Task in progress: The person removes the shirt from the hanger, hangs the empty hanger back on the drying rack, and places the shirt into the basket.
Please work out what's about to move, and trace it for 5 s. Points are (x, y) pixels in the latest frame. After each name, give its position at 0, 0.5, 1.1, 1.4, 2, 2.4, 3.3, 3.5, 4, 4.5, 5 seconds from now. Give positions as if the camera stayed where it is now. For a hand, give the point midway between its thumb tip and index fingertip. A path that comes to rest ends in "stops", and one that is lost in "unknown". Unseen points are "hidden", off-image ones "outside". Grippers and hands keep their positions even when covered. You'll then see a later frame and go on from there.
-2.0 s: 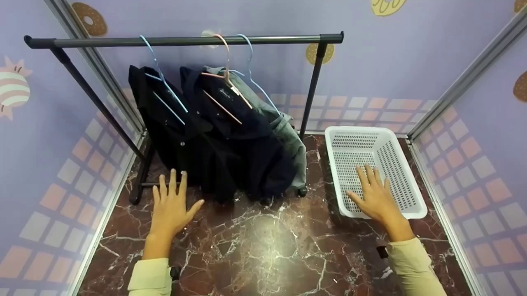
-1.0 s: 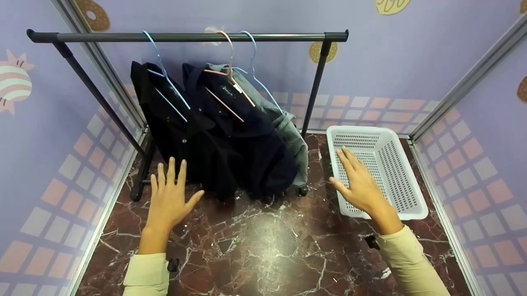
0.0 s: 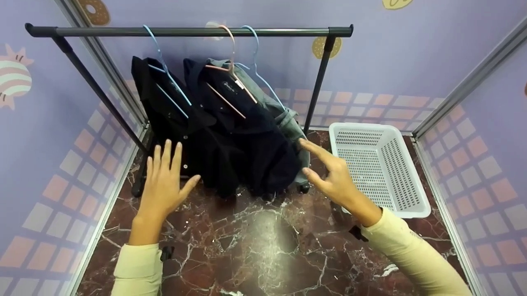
black button-up shirt: (188, 138) (188, 138) (188, 138) (188, 138) (184, 136) (180, 135) (190, 135) (199, 138) (216, 150) (237, 176) (265, 190)
light blue wire hanger: (170, 86) (170, 86) (170, 86) (170, 86) (169, 85) (166, 87) (184, 89) (194, 95) (221, 113) (248, 140) (276, 158)
right hand: (299, 153) (269, 139) (234, 123) (215, 113) (199, 113) (206, 110) (228, 117) (240, 121) (270, 134) (301, 153) (328, 164)

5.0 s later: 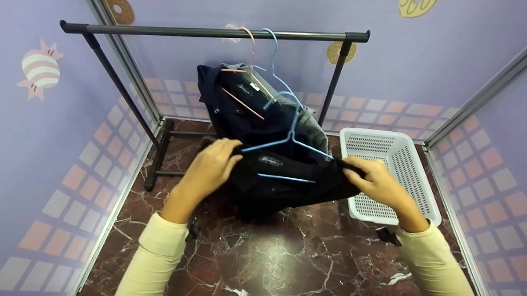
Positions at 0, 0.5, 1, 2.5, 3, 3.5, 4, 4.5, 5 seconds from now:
black button-up shirt: (276, 187) (299, 207) (295, 206) (293, 204) (291, 203) (289, 201) (285, 196) stops
light blue wire hanger: (289, 157) (319, 172) (322, 171) (310, 170) (308, 166) (300, 162) (291, 157) stops
left hand: (239, 146) (268, 166) (273, 163) (305, 158) (303, 155) (296, 151) (286, 145) (287, 146) (290, 148)
right hand: (339, 166) (369, 176) (364, 176) (350, 178) (347, 171) (355, 171) (360, 174) (342, 185) (348, 178)

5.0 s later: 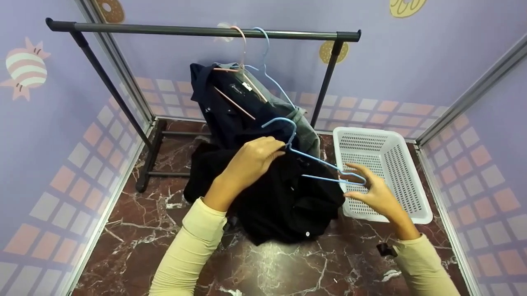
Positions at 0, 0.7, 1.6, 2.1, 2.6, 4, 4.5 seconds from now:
black button-up shirt: (274, 197) (272, 200) (269, 200) (267, 202) (266, 210) stops
light blue wire hanger: (286, 159) (291, 161) (314, 158) (333, 158) (348, 159) (320, 163) (314, 165)
left hand: (283, 147) (287, 147) (263, 147) (246, 148) (255, 166) (189, 116) (143, 32)
right hand: (341, 177) (325, 177) (344, 173) (362, 177) (370, 181) (351, 183) (346, 184)

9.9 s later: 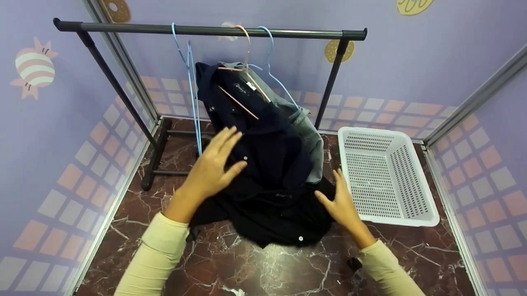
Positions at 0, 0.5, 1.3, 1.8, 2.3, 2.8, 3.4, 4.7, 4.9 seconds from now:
black button-up shirt: (267, 213) (267, 213) (267, 213) (271, 214) (280, 216) (289, 217) (303, 225) (400, 161) (401, 159)
left hand: (240, 144) (233, 159) (225, 171) (233, 173) (248, 181) (272, 189) (297, 198) (393, 134) (395, 128)
right hand: (322, 176) (314, 185) (316, 190) (322, 189) (316, 190) (309, 192) (311, 194) (416, 129) (419, 127)

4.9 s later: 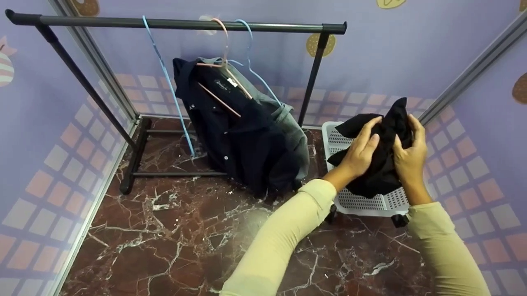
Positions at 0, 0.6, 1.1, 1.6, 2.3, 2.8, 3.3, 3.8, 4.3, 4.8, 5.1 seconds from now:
black button-up shirt: (382, 152) (363, 175) (367, 173) (366, 175) (365, 173) stops
left hand: (376, 122) (346, 125) (340, 117) (306, 133) (268, 175) (244, 175) (228, 173) (230, 175) (233, 175) (240, 172) (236, 163)
right hand: (399, 121) (374, 141) (329, 158) (335, 163) (336, 171) (338, 164) (357, 159) (355, 161) (346, 142) (328, 138) (305, 136)

